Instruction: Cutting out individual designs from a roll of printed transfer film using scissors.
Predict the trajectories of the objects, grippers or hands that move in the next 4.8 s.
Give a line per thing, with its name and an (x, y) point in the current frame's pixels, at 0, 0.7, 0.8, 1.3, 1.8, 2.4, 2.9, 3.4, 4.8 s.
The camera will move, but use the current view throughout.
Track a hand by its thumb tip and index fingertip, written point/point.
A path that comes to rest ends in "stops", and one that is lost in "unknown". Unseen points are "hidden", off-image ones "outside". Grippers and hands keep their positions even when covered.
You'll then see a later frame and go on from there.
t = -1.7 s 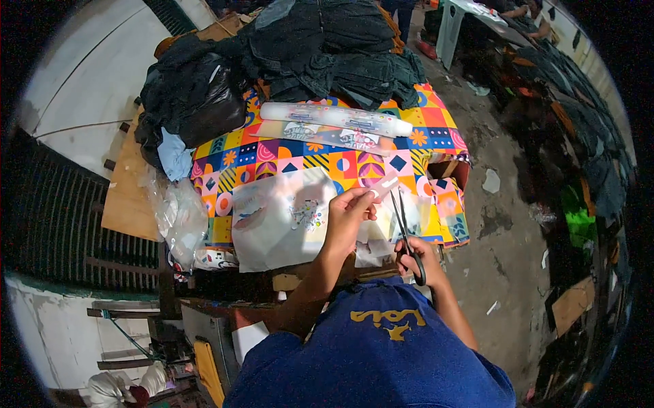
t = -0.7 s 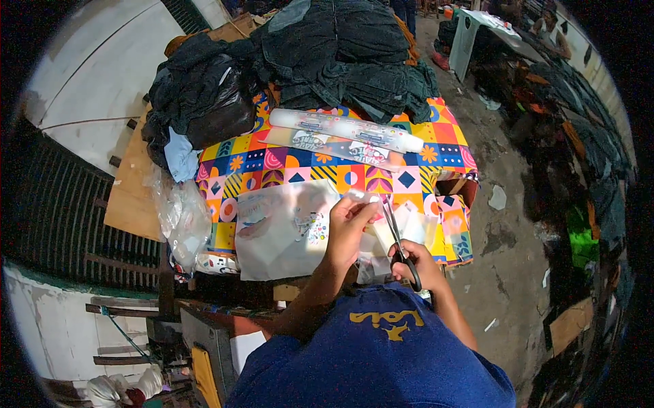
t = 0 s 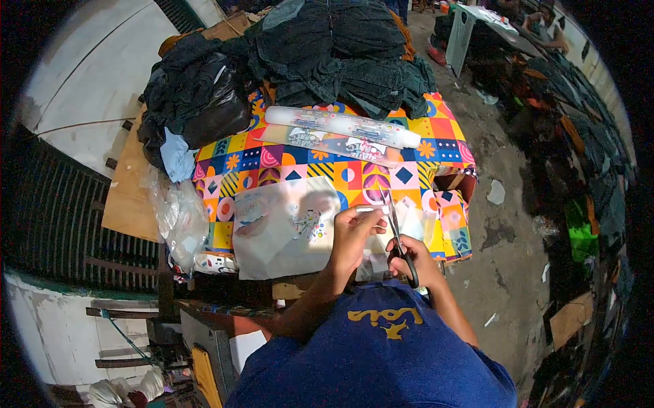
small printed transfer film piece: (378, 210) (384, 218) (384, 218) (382, 218) (385, 221) (388, 226) (390, 229) (387, 228) (379, 230)
left hand: (378, 212)/(380, 209) (385, 221)/(387, 222) (385, 219)/(386, 222) (381, 219)/(382, 223) (384, 223)/(385, 225) (387, 228)/(387, 228) (389, 231)/(391, 230) (387, 230)/(387, 232) (379, 233)/(376, 238)

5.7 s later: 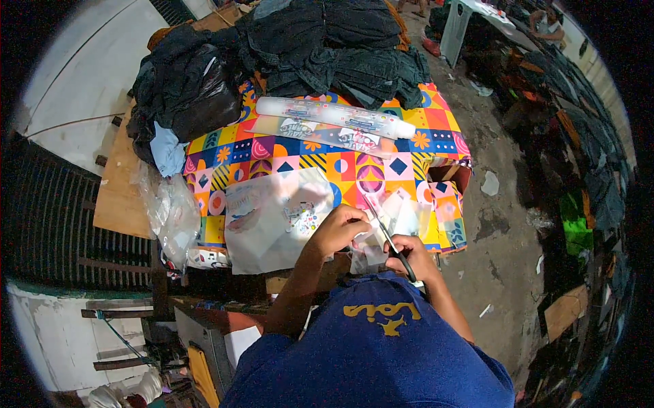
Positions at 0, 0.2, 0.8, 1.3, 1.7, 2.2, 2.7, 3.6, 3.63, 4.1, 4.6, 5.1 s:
black-handled scissors: (390, 242) (389, 243) (394, 232) (396, 232) (396, 233) (395, 236) (393, 235) (403, 232) (403, 232) (402, 230) (400, 230) (409, 243)
small printed transfer film piece: (370, 223) (369, 223) (367, 215) (369, 212) (368, 210) (364, 209) (362, 205) (372, 187) (373, 187) (373, 188) (374, 188) (380, 199)
left hand: (371, 227)/(370, 231) (371, 228)/(368, 233) (382, 217)/(382, 216) (385, 212)/(386, 218) (383, 215)/(384, 218) (381, 219)/(378, 222) (378, 214)/(377, 212) (380, 202)/(381, 198) (380, 202)/(381, 199) unknown
right hand: (383, 265)/(389, 255) (382, 264)/(388, 255) (382, 250)/(387, 245) (385, 250)/(389, 244) (386, 254)/(390, 246) (387, 259)/(392, 250) (384, 256)/(390, 248) (395, 254)/(394, 242) (395, 255)/(395, 242) (397, 259)/(394, 241) (394, 257)/(392, 244) (408, 282)/(397, 259)

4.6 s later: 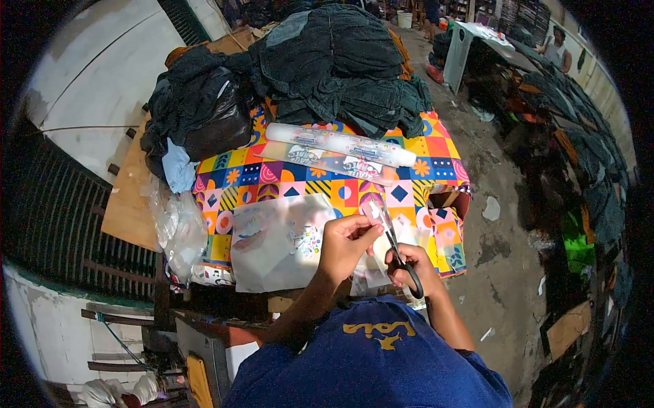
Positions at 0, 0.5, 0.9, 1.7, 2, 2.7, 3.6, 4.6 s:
black-handled scissors: (396, 251) (403, 261) (403, 271) (399, 273) (401, 275) (403, 276) (392, 247) (388, 250)
small printed transfer film piece: (373, 211) (376, 220) (376, 228) (381, 235) (390, 246) (389, 254) (375, 220) (374, 224)
left hand: (380, 229)/(379, 228) (385, 239)/(383, 239) (385, 251)/(385, 245) (390, 255)/(385, 259) (390, 255)/(386, 261) (386, 259)/(383, 261) (379, 227)/(376, 228) (374, 228)/(372, 230)
right hand: (390, 275)/(389, 264) (401, 296)/(393, 277) (391, 306)/(396, 286) (381, 302)/(389, 288) (388, 301)/(393, 287) (396, 307)/(397, 288) (380, 271)/(387, 262) (381, 271)/(384, 262)

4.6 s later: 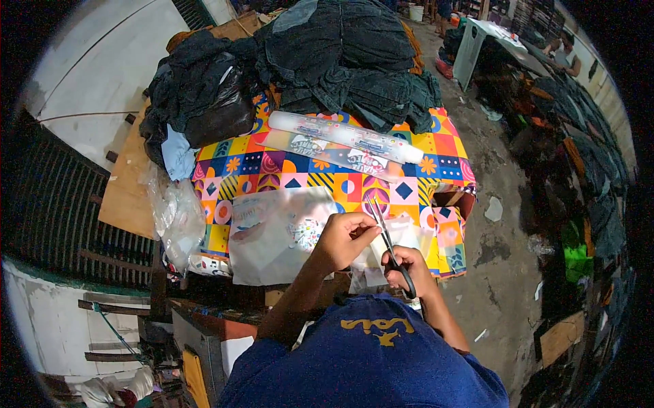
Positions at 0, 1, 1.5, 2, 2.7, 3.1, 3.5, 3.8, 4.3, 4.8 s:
black-handled scissors: (391, 254) (389, 256) (401, 252) (415, 266) (432, 297) (438, 302) (439, 297) (438, 289) (439, 287) (445, 294)
small printed transfer film piece: (379, 227) (371, 235) (350, 230) (300, 235) hidden hidden hidden hidden hidden hidden
squarish translucent film offcut: hidden hidden hidden hidden (363, 256) (367, 266) (360, 247) (366, 222) (376, 246) hidden
left hand: (379, 231)/(377, 233) (371, 238)/(364, 239) (349, 234)/(349, 238) (308, 238)/(309, 240) (359, 259)/(358, 246) (365, 265)/(368, 264) (351, 242)/(355, 236) (354, 220)/(359, 213) (365, 252)/(368, 243) (375, 282)/(376, 262)
right hand: (383, 276)/(387, 266) (381, 282)/(389, 270) (393, 270)/(398, 267) (408, 280)/(413, 282) (422, 305)/(425, 309) (428, 310)/(430, 315) (429, 304)/(432, 310) (428, 296)/(432, 301) (429, 294)/(433, 300) (435, 300)/(439, 306)

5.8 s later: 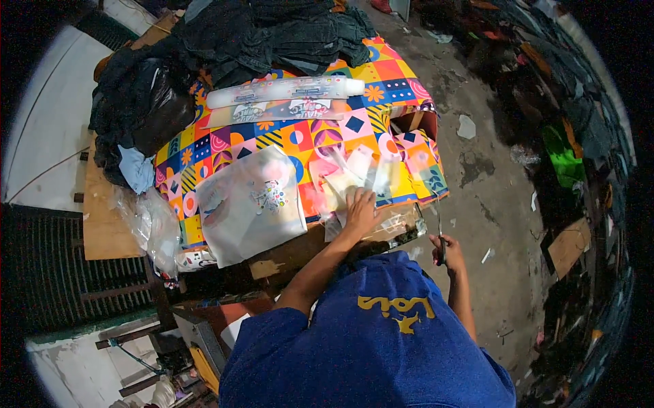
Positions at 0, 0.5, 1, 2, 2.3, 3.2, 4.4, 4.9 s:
black-handled scissors: (440, 232) (431, 215) (415, 168) (434, 160) (418, 158) (408, 174) (375, 174) (381, 155)
large translucent film offcut: hidden (387, 188) (390, 183) (395, 160) (380, 160) (380, 179) (343, 190) (337, 181)
long translucent film offcut: hidden hidden hidden (361, 213) (361, 213) (342, 219) (333, 170) (333, 163)
left hand: (381, 212)/(373, 195) (365, 212)/(359, 194) (358, 210)/(344, 189) (313, 177)/(311, 171) (309, 190)/(307, 188) (315, 223)/(314, 225) (336, 194)/(328, 178) (327, 177)/(317, 164)
right hand: (432, 237)/(435, 244) (421, 210)/(424, 215) (404, 181)/(412, 181) (419, 162)/(424, 159) (403, 162)/(410, 159) (400, 181)/(401, 179) (372, 185)/(373, 176) (374, 167)/(381, 162)

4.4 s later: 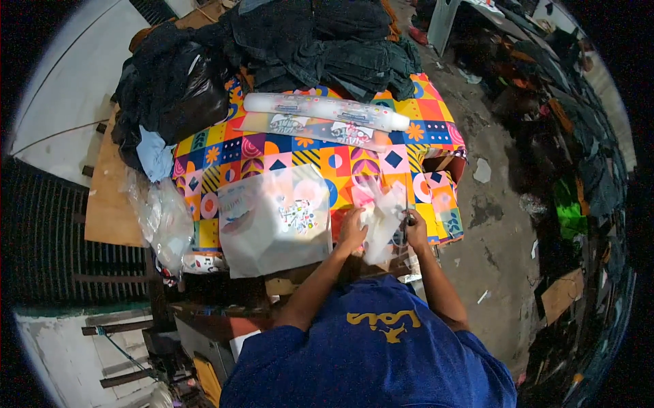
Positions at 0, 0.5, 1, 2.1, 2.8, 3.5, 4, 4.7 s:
black-handled scissors: (407, 212) (416, 195) (423, 205) (421, 207) (419, 204) (432, 185) (400, 225) (439, 216)
long translucent film offcut: (370, 202) (370, 194) (356, 182) (361, 194) hidden hidden hidden hidden
narrow transfer film strip: hidden hidden hidden hidden (401, 177) (403, 196) (398, 241) (330, 196)
left hand: (366, 224)/(363, 208) (361, 206)/(353, 192) (342, 204)/(341, 193) (390, 201)/(394, 192) (400, 178)/(398, 177) (400, 199)/(398, 199) (395, 246)/(394, 241) (325, 203)/(325, 201)
right hand: (401, 222)/(404, 213) (407, 205)/(415, 201) (418, 215)/(422, 210) (413, 218)/(418, 212) (409, 213)/(416, 211) (412, 195)/(418, 186) (399, 245)/(400, 230) (433, 221)/(427, 222)

